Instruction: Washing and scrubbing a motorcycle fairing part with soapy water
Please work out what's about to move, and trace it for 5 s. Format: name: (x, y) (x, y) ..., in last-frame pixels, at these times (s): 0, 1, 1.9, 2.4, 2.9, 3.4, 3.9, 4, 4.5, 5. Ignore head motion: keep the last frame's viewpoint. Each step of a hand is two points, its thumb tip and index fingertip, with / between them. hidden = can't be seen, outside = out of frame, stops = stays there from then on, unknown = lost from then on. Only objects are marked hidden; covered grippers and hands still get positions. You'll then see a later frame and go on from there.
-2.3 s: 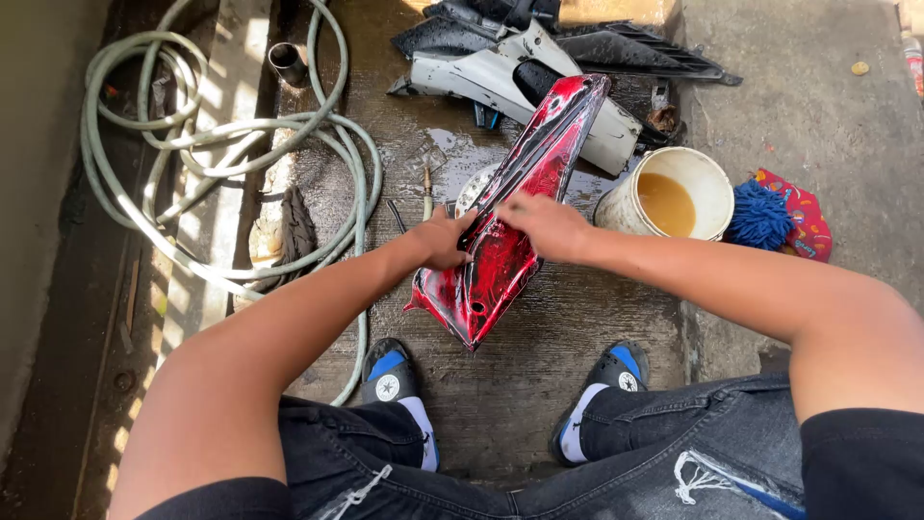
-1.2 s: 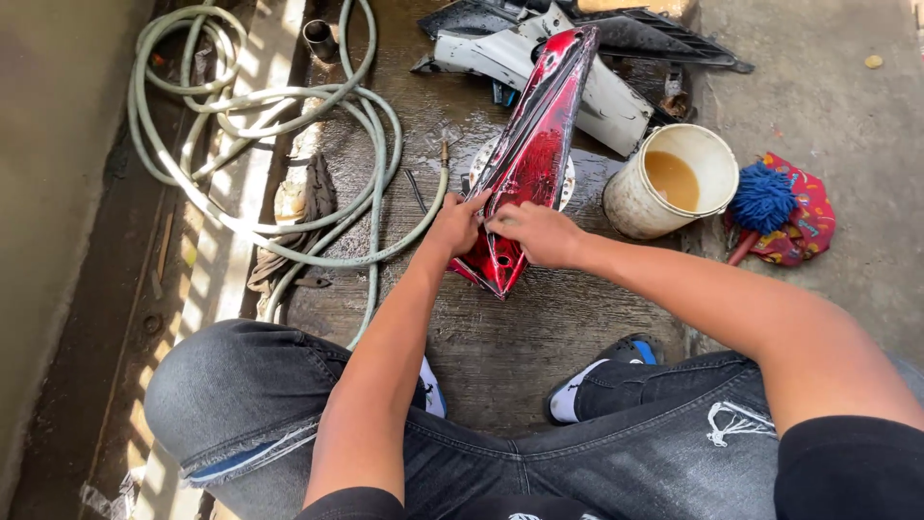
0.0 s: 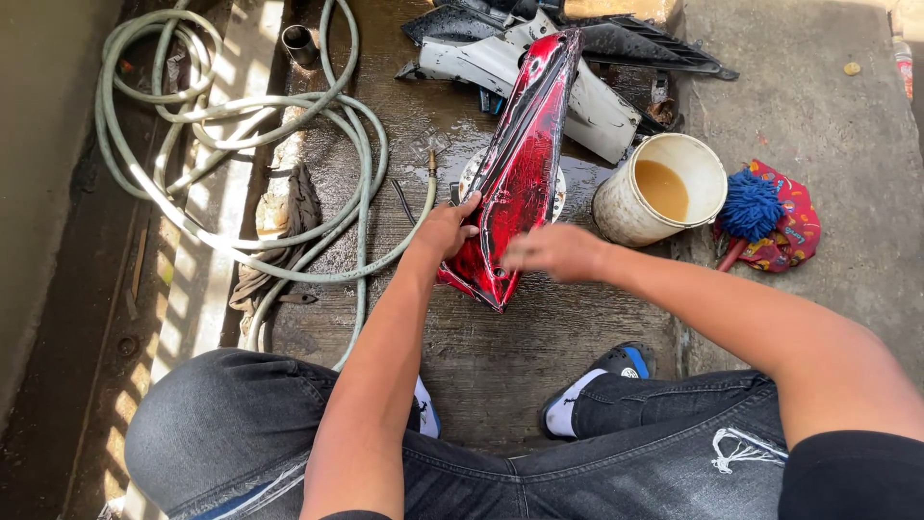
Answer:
small piece of sandpaper: (510, 260) (496, 223) (518, 228) (499, 191) (498, 199) (506, 245) (520, 262) (519, 269) (523, 205) (497, 192)
right hand: (544, 247)/(506, 261) (518, 221)/(480, 226) (565, 229)/(506, 234) (529, 198)/(487, 199) (529, 212)/(485, 203) (546, 246)/(498, 249) (560, 269)/(512, 266) (557, 273)/(511, 274) (562, 213)/(520, 204) (534, 215)/(496, 185)

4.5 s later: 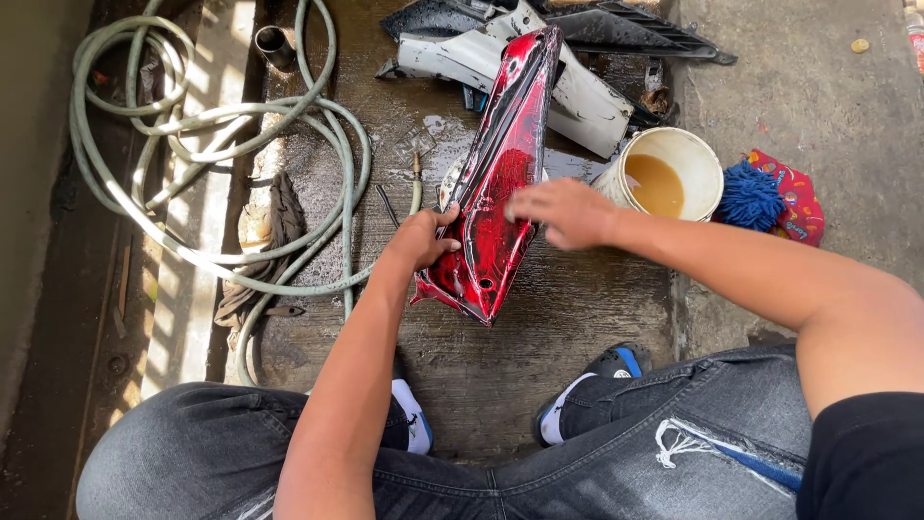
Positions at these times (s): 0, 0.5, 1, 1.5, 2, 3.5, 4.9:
small piece of sandpaper: (511, 211) (483, 198) (471, 246) (467, 225) (494, 219) (492, 275) (498, 178)
right hand: (551, 217)/(508, 210) (523, 220)/(482, 191) (511, 255)/(465, 251) (509, 237)/(460, 227) (533, 213)/(492, 220) (531, 274)/(488, 286) (524, 201)/(486, 181)

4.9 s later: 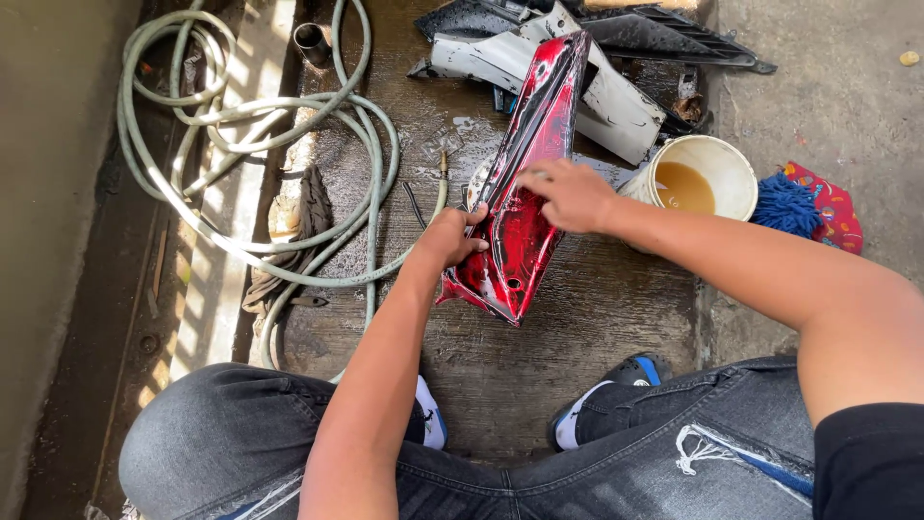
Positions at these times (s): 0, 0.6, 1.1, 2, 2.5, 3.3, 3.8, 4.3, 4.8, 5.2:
small piece of sandpaper: (527, 178) (501, 206) (503, 193) (509, 186) (513, 244) (529, 281) (530, 301) (537, 274) (531, 292) (533, 278)
right hand: (552, 202)/(514, 181) (528, 227)/(488, 214) (531, 200)/(495, 195) (539, 202)/(503, 193) (548, 251)/(505, 259) (563, 289)/(529, 291) (560, 305)/(532, 312) (565, 283)/(537, 284) (561, 301)/(533, 303) (563, 290)/(537, 286)

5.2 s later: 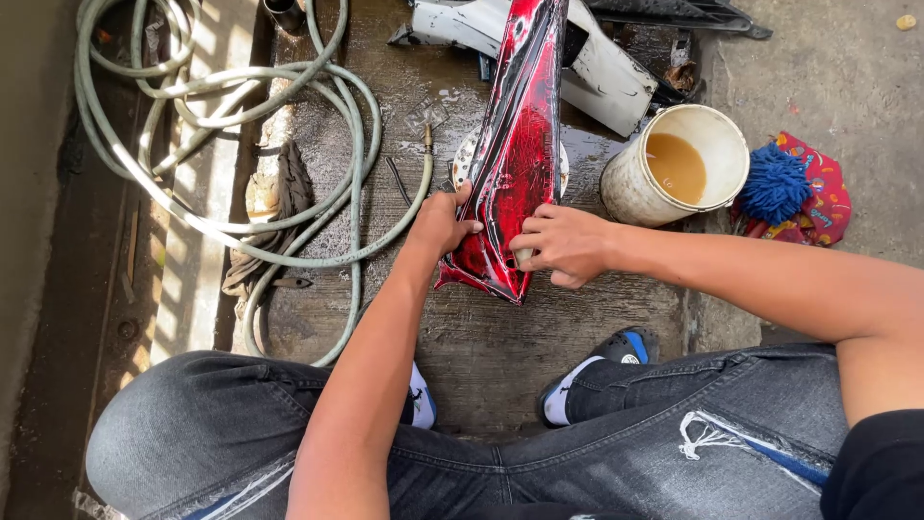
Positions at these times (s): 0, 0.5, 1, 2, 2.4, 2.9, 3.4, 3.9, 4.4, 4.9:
small piece of sandpaper: (523, 256) (523, 254) (520, 266) (524, 244) (524, 210) (510, 180) (497, 207) (503, 182) (514, 157) (500, 200)
right hand: (553, 268)/(528, 264) (553, 264)/(529, 263) (550, 278)/(526, 276) (553, 257)/(526, 255) (559, 230)/(512, 218) (531, 204)/(498, 186) (529, 226)/(483, 219) (532, 204)/(491, 193) (534, 184)/(499, 164) (530, 219)/(483, 211)

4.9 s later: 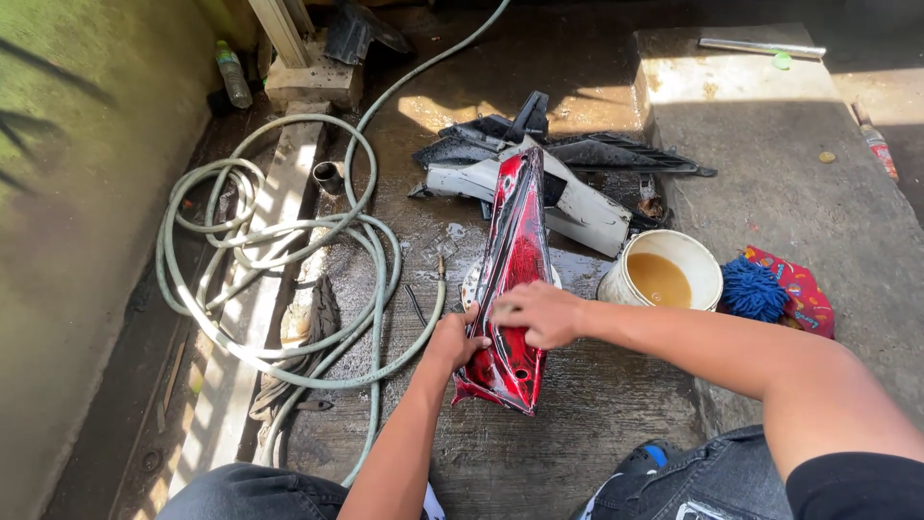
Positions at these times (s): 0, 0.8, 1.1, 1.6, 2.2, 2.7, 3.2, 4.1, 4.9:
small piece of sandpaper: (501, 312) (493, 288) (488, 293) (496, 263) (498, 287) (531, 275) (511, 281) (510, 244) (462, 241)
left hand: (489, 344)/(479, 310) (487, 340)/(476, 304) (488, 340)/(478, 306) (487, 339)/(476, 304) (487, 338)/(476, 302) (486, 336)/(475, 302) (487, 336)/(475, 302) (513, 259)/(494, 232) (481, 253)/(470, 257)
right hand: (529, 328)/(487, 322) (519, 298)/(487, 297) (511, 302)/(490, 305) (525, 273)/(490, 268) (534, 294)/(494, 295) (562, 284)/(527, 280) (542, 299)/(503, 287) (510, 245)/(501, 224) (661, 277)/(662, 283)

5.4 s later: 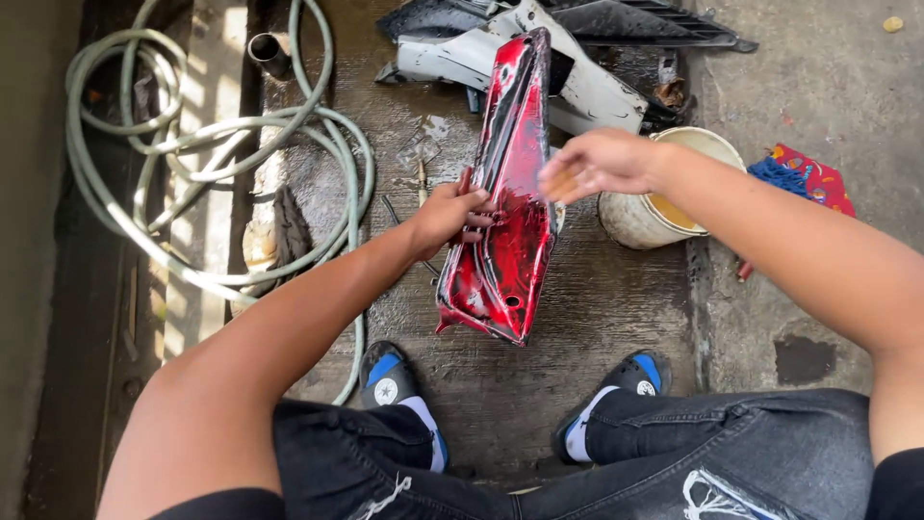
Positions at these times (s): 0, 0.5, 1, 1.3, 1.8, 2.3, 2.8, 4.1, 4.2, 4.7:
red motorcycle fairing panel: (507, 189) (507, 189) (507, 189) (507, 189) (507, 189) (486, 199) stops
small piece of sandpaper: (465, 182) (432, 186) (418, 187) (462, 162) (488, 164) (500, 215) (481, 231) (465, 223) (474, 198) (477, 189)
left hand: (484, 193)/(483, 196) (449, 202)/(445, 207) (438, 205)/(432, 204) (472, 176)/(468, 176) (499, 185)/(482, 169) (486, 283)/(442, 230) stops
right hand: (557, 155)/(542, 177) (650, 184)/(649, 193) (643, 184)/(634, 194) (545, 169)/(537, 189) (493, 191)/(491, 160) (529, 225)/(511, 215) (499, 231)/(474, 229) (491, 223)/(469, 225) (509, 202)/(483, 206) (517, 198)/(478, 196)

